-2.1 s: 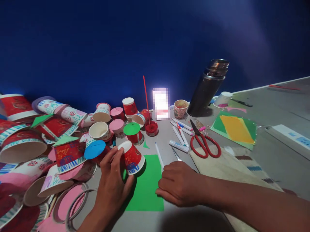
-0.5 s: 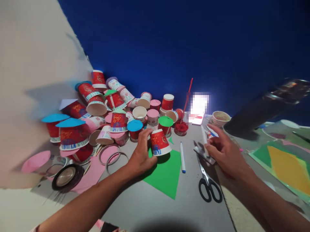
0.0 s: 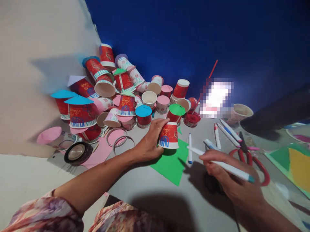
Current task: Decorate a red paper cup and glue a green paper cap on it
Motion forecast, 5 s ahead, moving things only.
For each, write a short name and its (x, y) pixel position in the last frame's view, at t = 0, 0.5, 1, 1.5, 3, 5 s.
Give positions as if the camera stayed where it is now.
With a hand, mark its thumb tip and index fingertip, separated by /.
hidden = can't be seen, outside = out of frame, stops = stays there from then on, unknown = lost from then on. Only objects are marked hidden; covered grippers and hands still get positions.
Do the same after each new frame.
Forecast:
red paper cup with a striped white rim: (169, 135) (175, 143) (175, 143) (176, 144) (176, 145) (172, 140)
white marker with a teal end: (222, 165) (206, 172) (205, 172) (204, 173) (218, 163) hidden
left hand: (162, 146)/(172, 120) (166, 151)/(181, 128) (165, 152)/(180, 129) (166, 152)/(181, 130) (172, 155)/(178, 131) (166, 150)/(172, 124)
right hand: (206, 165)/(200, 158) (194, 169)/(189, 165) (193, 169)/(187, 166) (193, 170)/(186, 168) (204, 160)/(200, 162) unknown

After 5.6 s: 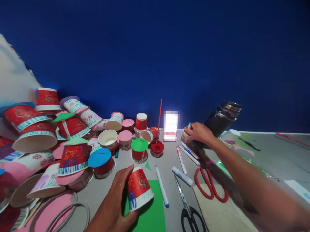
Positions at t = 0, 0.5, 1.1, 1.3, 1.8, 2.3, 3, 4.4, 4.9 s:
red paper cup with a striped white rim: (139, 189) (139, 187) (139, 184) (140, 186) (140, 189) (140, 189) (142, 189) (139, 197) (140, 197)
white marker with a teal end: (190, 127) (188, 129) (202, 125) (212, 124) (224, 128) (206, 138) (206, 149) (171, 217) (169, 221)
left hand: (134, 202)/(134, 167) (133, 199)/(132, 167) (139, 198)/(135, 167) (140, 203)/(135, 167) (141, 206)/(137, 169) (139, 204)/(138, 168) (138, 210)/(140, 170) (136, 218)/(141, 177) (136, 219)/(142, 178)
right hand: (184, 131)/(189, 132) (185, 131)/(187, 129) (201, 123)/(200, 125) (206, 119)/(209, 125) (213, 126)/(215, 130) (200, 136)/(199, 137) (197, 143)/(200, 148) (159, 218)/(156, 223) (157, 225)/(153, 227)

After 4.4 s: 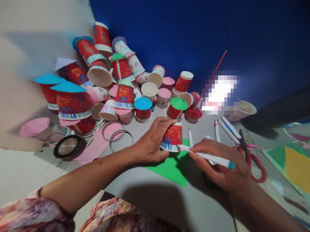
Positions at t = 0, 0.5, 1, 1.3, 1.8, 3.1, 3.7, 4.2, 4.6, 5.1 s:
red paper cup with a striped white rim: (172, 138) (173, 138) (173, 138) (173, 136) (174, 135) (183, 143) (187, 146) (180, 139) stops
white marker with a teal end: (207, 157) (204, 158) (205, 159) (206, 156) (211, 152) (208, 155) (213, 136) (212, 135) (223, 146) (213, 158)
left hand: (165, 151)/(180, 123) (165, 151)/(180, 124) (165, 150)/(180, 123) (163, 148)/(178, 122) (164, 148)/(176, 122) (166, 149)/(189, 121) (173, 155)/(176, 146) (183, 149)/(189, 124) (171, 150)/(189, 123) (170, 150)/(188, 124)
right hand: (192, 154)/(190, 155) (189, 158)/(188, 157) (192, 156)/(190, 157) (193, 154)/(191, 155) (196, 151)/(195, 153) (198, 153)/(194, 153) (209, 135)/(202, 133) (206, 133)/(197, 131) (209, 145)/(205, 144) (196, 154)/(195, 153)

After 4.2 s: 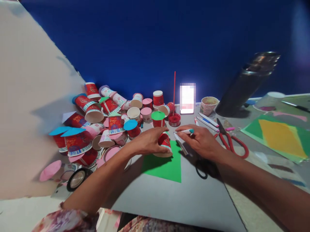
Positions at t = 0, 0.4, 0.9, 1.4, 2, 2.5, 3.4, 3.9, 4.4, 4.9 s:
red paper cup with a striped white rim: (165, 144) (162, 142) (162, 143) (162, 143) (162, 142) (163, 141) (163, 138) (164, 137) (167, 144) (164, 143)
white marker with a teal end: (185, 132) (187, 138) (182, 149) (180, 153) (183, 145) (186, 141) (190, 134) (184, 130) (176, 137) (185, 147)
left hand: (168, 151)/(169, 130) (160, 155)/(166, 129) (161, 156)/(165, 130) (160, 155)/(164, 130) (160, 155)/(161, 130) (160, 155)/(160, 130) (163, 153)/(156, 129) (164, 151)/(157, 127) (168, 162)/(164, 128) (163, 156)/(162, 130)
right hand: (178, 132)/(175, 133) (177, 140)/(176, 141) (173, 151)/(169, 150) (173, 154)/(168, 152) (175, 147)/(170, 148) (178, 144)/(174, 145) (181, 134)/(180, 140) (174, 143)/(174, 124) (174, 158)/(168, 128) (177, 149)/(171, 147)

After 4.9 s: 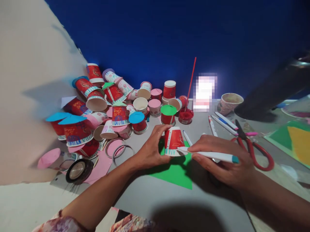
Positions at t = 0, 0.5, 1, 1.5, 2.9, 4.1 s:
white marker with a teal end: (208, 154) (206, 157) (211, 150) (217, 141) (222, 133) (222, 134)
left hand: (172, 157)/(174, 128) (172, 158)/(174, 128) (173, 158)/(173, 127) (174, 158)/(170, 127) (177, 156)/(167, 125) (178, 156)/(166, 126)
right hand: (195, 154)/(189, 152) (192, 155)/(187, 157) (198, 148)/(194, 153) (203, 141)/(200, 149) (210, 130)/(206, 136) (210, 130)/(207, 140)

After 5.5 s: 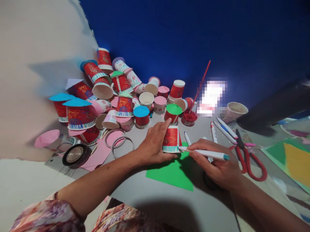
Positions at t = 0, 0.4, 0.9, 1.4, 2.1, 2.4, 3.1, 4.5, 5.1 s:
red paper cup with a striped white rim: (171, 139) (173, 139) (172, 142) (175, 145) (175, 148) (175, 147) (172, 136) (173, 133) (174, 138)
white marker with a teal end: (204, 153) (211, 149) (205, 153) (205, 155) (198, 163) (203, 159) (215, 138) (217, 151) (206, 155)
left hand: (177, 158)/(175, 120) (176, 156)/(176, 122) (177, 156)/(178, 127) (180, 159)/(181, 130) (181, 160)/(183, 134) (180, 159)/(182, 131) (180, 154)/(171, 119) (168, 146)/(171, 119) (168, 150)/(176, 123)
right hand: (192, 151)/(188, 151) (197, 147)/(194, 149) (192, 150)/(190, 154) (191, 154)/(187, 157) (184, 160)/(180, 162) (186, 157)/(181, 160) (203, 136)/(198, 129) (202, 147)/(196, 141) (190, 153)/(186, 150)

